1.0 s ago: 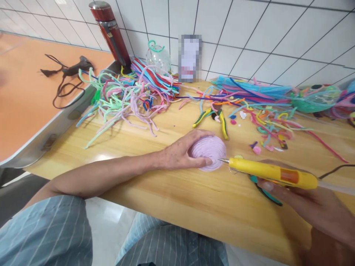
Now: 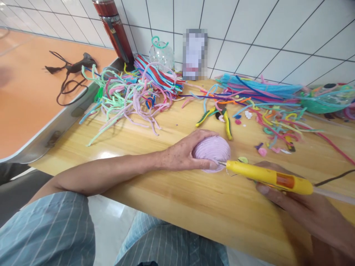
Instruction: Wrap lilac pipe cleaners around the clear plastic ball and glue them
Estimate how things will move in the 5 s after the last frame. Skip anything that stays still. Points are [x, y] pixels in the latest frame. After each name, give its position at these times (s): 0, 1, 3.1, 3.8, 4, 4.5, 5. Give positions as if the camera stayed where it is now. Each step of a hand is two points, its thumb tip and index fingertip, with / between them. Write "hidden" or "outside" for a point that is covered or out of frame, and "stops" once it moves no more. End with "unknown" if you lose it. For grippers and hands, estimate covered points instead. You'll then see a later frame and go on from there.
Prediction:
yellow hot glue gun: [271, 178] [268, 177] hidden [272, 171] [270, 171] outside [275, 176]

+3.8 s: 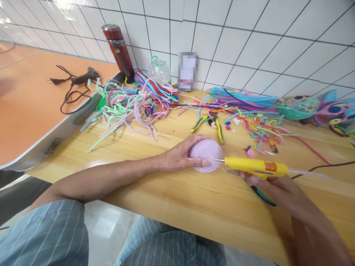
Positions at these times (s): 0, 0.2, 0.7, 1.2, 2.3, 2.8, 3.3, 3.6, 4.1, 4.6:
yellow hot glue gun: [257, 168] [255, 168] [336, 158] [260, 172] [257, 175] [254, 175] [254, 176] [256, 176] [257, 175] outside
right hand: [247, 176]/[247, 181] [247, 176]/[245, 181] [305, 163]/[293, 164] [248, 180]/[244, 181] [245, 182]/[240, 179] [243, 185]/[240, 183] [243, 183]/[240, 180] [243, 184]/[242, 182] [245, 183]/[243, 184] [337, 170]/[327, 173]

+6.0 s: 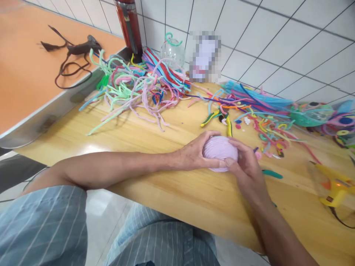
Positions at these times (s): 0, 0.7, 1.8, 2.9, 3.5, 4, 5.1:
left hand: [228, 166]/[222, 136] [225, 164]/[220, 134] [217, 179]/[221, 135] [222, 165]/[218, 134] [222, 163]/[218, 134] [222, 163]/[218, 134] [224, 156]/[219, 134]
right hand: [226, 159]/[228, 142] [225, 158]/[227, 141] [220, 171]/[225, 149] [224, 161]/[226, 141] [220, 163]/[226, 141] [219, 164]/[230, 141] [219, 163]/[229, 140]

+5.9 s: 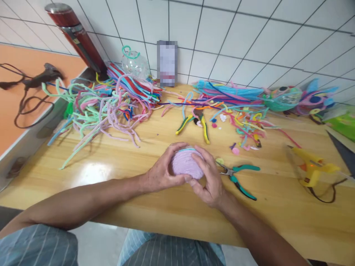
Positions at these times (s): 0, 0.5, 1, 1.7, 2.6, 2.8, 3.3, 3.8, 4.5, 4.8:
clear plastic ball wrapped in lilac pipe cleaners: [187, 163] [189, 164] [199, 159] [194, 157] [192, 156] [194, 158] [194, 159] [198, 154] stops
left hand: [191, 180]/[186, 146] [193, 171]/[186, 141] [207, 164]/[196, 138] [199, 161]/[191, 138] [199, 162]/[188, 135] [201, 166]/[190, 136] [199, 169]/[190, 137] [201, 173]/[193, 134] [197, 173]/[194, 137] [202, 176]/[191, 134]
right hand: [189, 178]/[191, 154] [190, 173]/[192, 150] [201, 166]/[208, 141] [198, 166]/[204, 141] [188, 174]/[206, 143] [188, 170]/[206, 143] [188, 169]/[208, 141] [216, 164]/[215, 138] [206, 166]/[214, 139] [210, 167]/[213, 140]

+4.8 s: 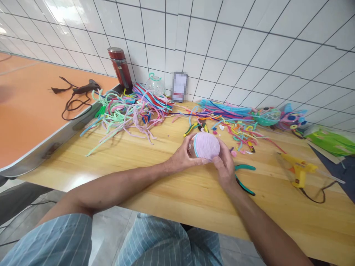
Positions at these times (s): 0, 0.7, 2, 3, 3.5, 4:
left hand: [208, 163]/[199, 134] [207, 160]/[196, 134] [206, 164]/[204, 169] [203, 157]/[199, 135] [202, 151]/[192, 131] [203, 160]/[193, 137]
right hand: [215, 157]/[216, 139] [223, 148]/[225, 146] [210, 159]/[209, 166] [227, 145]/[225, 142] [223, 152]/[218, 144] [206, 160]/[212, 146]

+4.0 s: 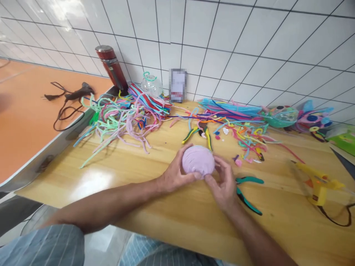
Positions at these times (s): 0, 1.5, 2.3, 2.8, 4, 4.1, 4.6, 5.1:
left hand: [200, 175]/[191, 145] [201, 171]/[193, 146] [205, 180]/[194, 145] [205, 195]/[195, 147] [203, 179]/[193, 143] [202, 178]/[195, 142] [197, 160]/[194, 142] [199, 170]/[196, 144]
right hand: [205, 173]/[213, 156] [204, 171]/[211, 156] [205, 173]/[215, 156] [205, 178]/[216, 154] [208, 176]/[216, 153] [222, 169]/[219, 151] [217, 160]/[215, 150] [205, 167]/[212, 154]

